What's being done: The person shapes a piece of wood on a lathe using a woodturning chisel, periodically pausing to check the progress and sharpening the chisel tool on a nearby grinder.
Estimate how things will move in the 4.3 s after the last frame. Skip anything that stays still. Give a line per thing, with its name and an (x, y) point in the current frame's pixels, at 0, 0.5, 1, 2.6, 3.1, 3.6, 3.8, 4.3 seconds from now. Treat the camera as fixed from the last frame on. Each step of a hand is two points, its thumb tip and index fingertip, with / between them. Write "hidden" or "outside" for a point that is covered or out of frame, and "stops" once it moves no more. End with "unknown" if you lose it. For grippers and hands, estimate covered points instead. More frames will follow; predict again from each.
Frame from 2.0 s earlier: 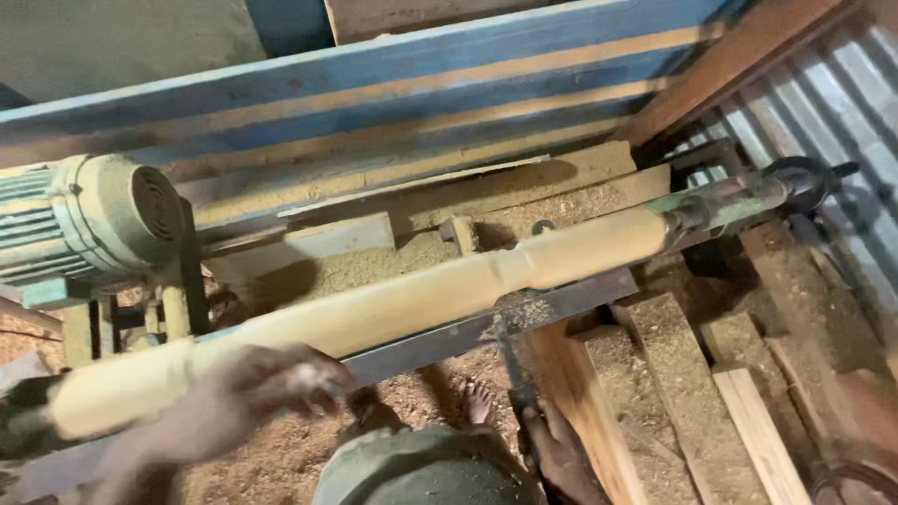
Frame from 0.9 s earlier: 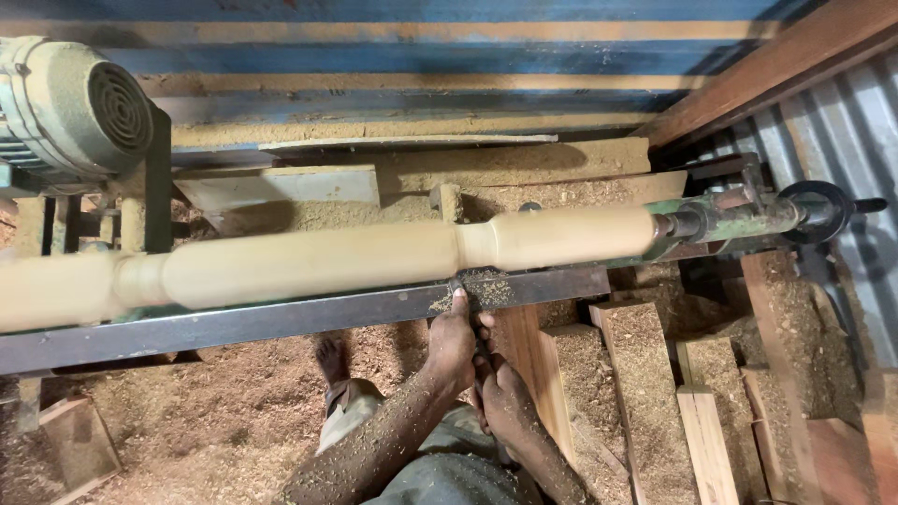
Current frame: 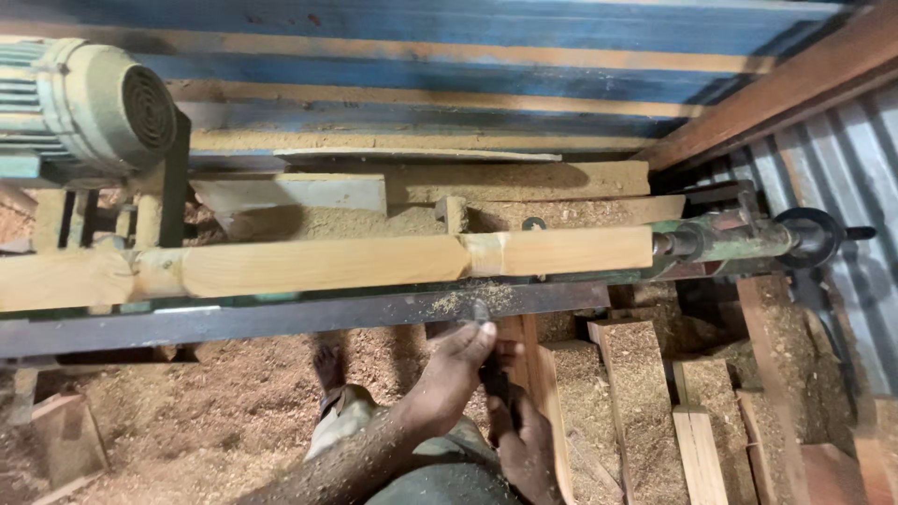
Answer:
long wooden workpiece: (326, 265) (326, 265) (356, 262) (371, 253) (356, 256) (343, 257) (341, 252) (333, 263)
dark round-nosed turning chisel: (494, 368) (509, 387) (456, 387) hidden hidden (425, 397) (422, 407) (405, 447)
left hand: (483, 324)/(504, 343) (496, 354)/(517, 347) (341, 222)/(322, 199) (372, 229)/(343, 234) (404, 212)/(376, 231) (384, 219)/(366, 239) (384, 215)/(365, 244) (386, 225)/(353, 239)
right hand: (496, 396)/(491, 392) (512, 413)/(511, 397) (478, 415)/(475, 411) unknown

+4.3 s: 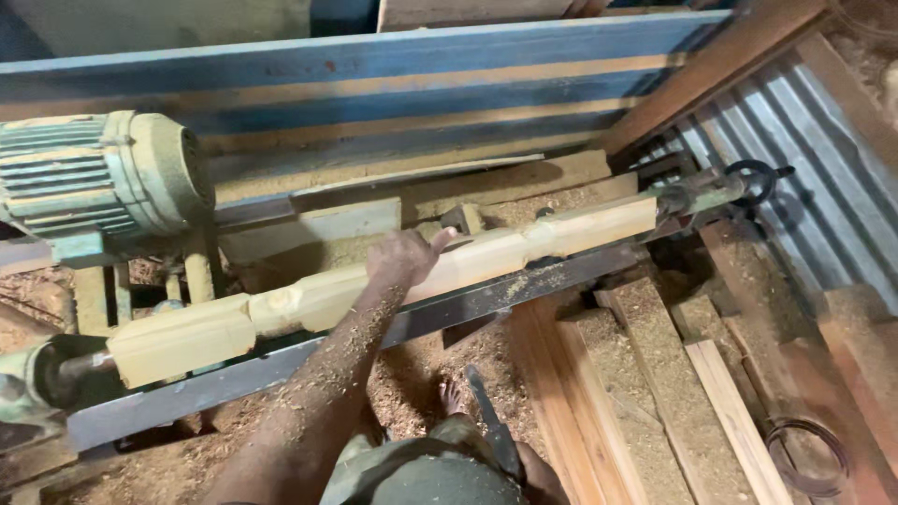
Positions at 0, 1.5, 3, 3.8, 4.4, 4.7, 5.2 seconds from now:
long wooden workpiece: (414, 275) (453, 255) (372, 287) (372, 287) hidden hidden hidden
dark round-nosed turning chisel: (495, 428) (591, 368) (323, 453) outside outside outside hidden
left hand: (453, 232)/(415, 254) (465, 242)/(433, 235) (284, 419)/(307, 410) outside outside outside outside
right hand: (493, 470)/(496, 441) (573, 388)/(568, 371) (382, 460)/(383, 414) outside/(176, 475) outside outside outside

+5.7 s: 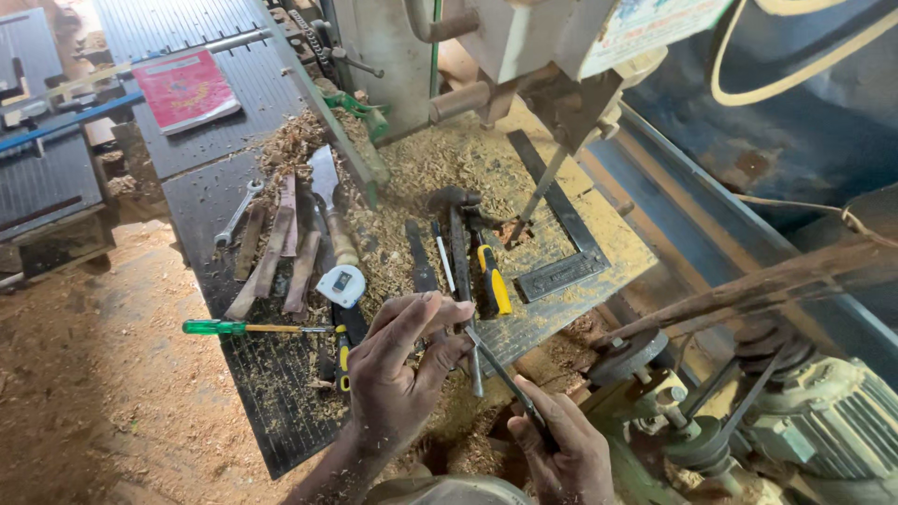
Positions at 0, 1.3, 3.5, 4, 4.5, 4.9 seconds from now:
dark pointed turning chisel: (522, 400) (526, 394) outside outside outside outside
left hand: (471, 345)/(436, 292) (499, 336)/(487, 282) unknown
right hand: (512, 422)/(525, 381) (553, 468)/(495, 457) outside outside outside outside

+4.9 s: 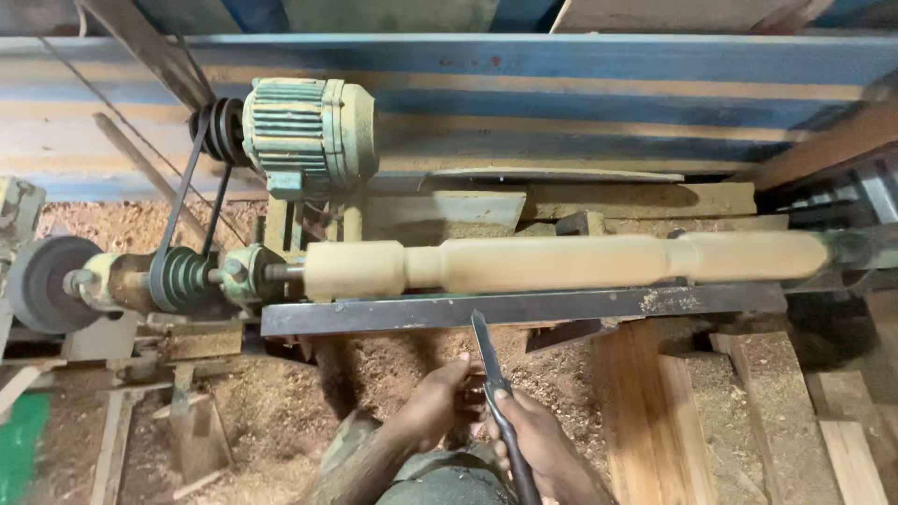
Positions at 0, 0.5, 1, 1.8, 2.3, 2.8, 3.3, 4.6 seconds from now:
dark pointed turning chisel: (500, 396) (489, 388) (482, 383) (485, 383) (483, 384) (477, 382) (487, 381) (485, 382)
left hand: (462, 354)/(487, 372) (482, 317)/(495, 331) (469, 314)/(485, 332) (482, 318)/(495, 335) (475, 314)/(490, 334) (460, 315)/(479, 335) (484, 316)/(496, 333) (484, 320)/(499, 343)
right hand: (502, 392)/(490, 401) (493, 367)/(480, 376) (483, 367)/(471, 378) (489, 373)/(472, 383) (485, 371)/(472, 378) (475, 368)/(465, 377) (488, 368)/(475, 380) (490, 370)/(473, 385)

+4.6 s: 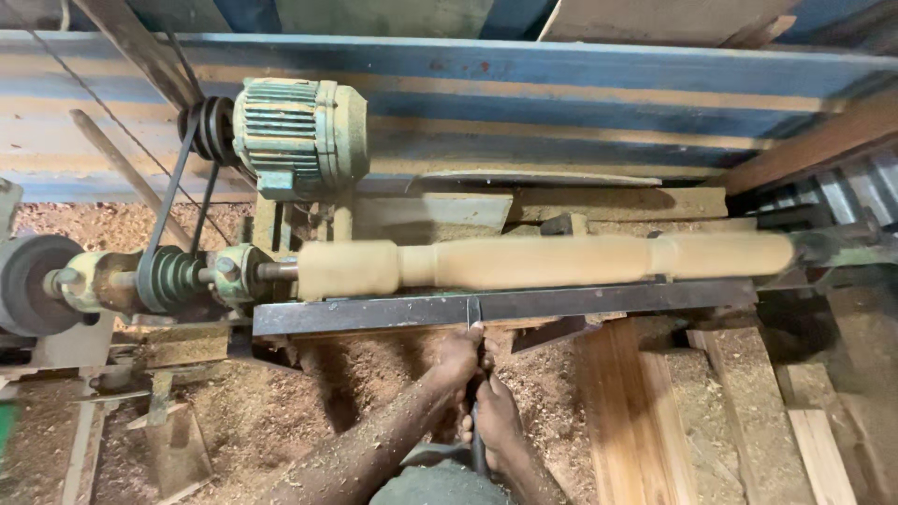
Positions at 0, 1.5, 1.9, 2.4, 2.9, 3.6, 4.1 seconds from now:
left hand: (475, 325)/(489, 347) (462, 321)/(478, 338) (479, 319)/(493, 343) (468, 321)/(484, 338) (459, 319)/(475, 340) (450, 318)/(468, 333) (476, 321)/(491, 341)
right hand: (480, 374)/(464, 389) (474, 364)/(460, 381) (481, 365)/(471, 384) (477, 359)/(467, 384) (472, 361)/(461, 385) (467, 355)/(457, 376) (476, 369)/(466, 385)

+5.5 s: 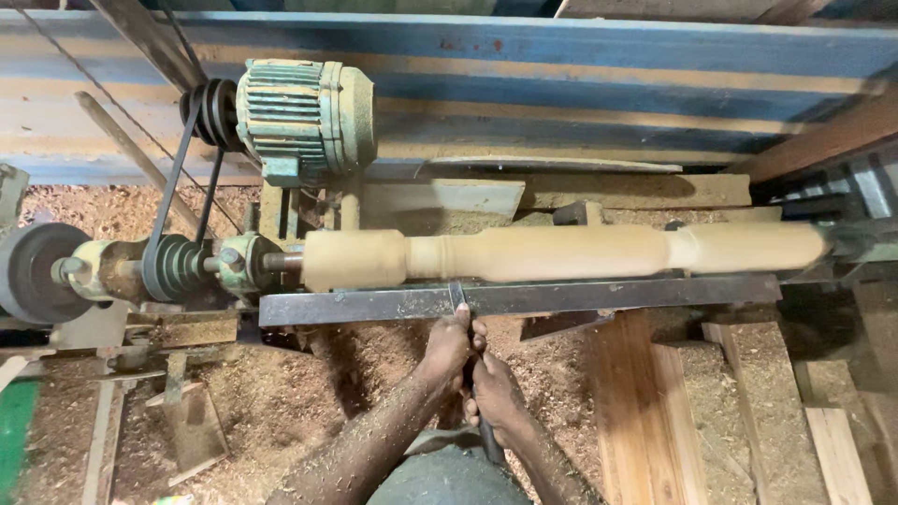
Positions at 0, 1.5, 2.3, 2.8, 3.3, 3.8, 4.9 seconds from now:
dark pointed turning chisel: (473, 372) (478, 366) (484, 366) (480, 359) (448, 371) (486, 361) (474, 370)
right hand: (474, 352)/(461, 364) (483, 348)/(470, 370) (483, 347)/(470, 368) (480, 336)/(469, 362) (454, 352)/(438, 367) (483, 343)/(470, 362) (480, 352)/(464, 365)

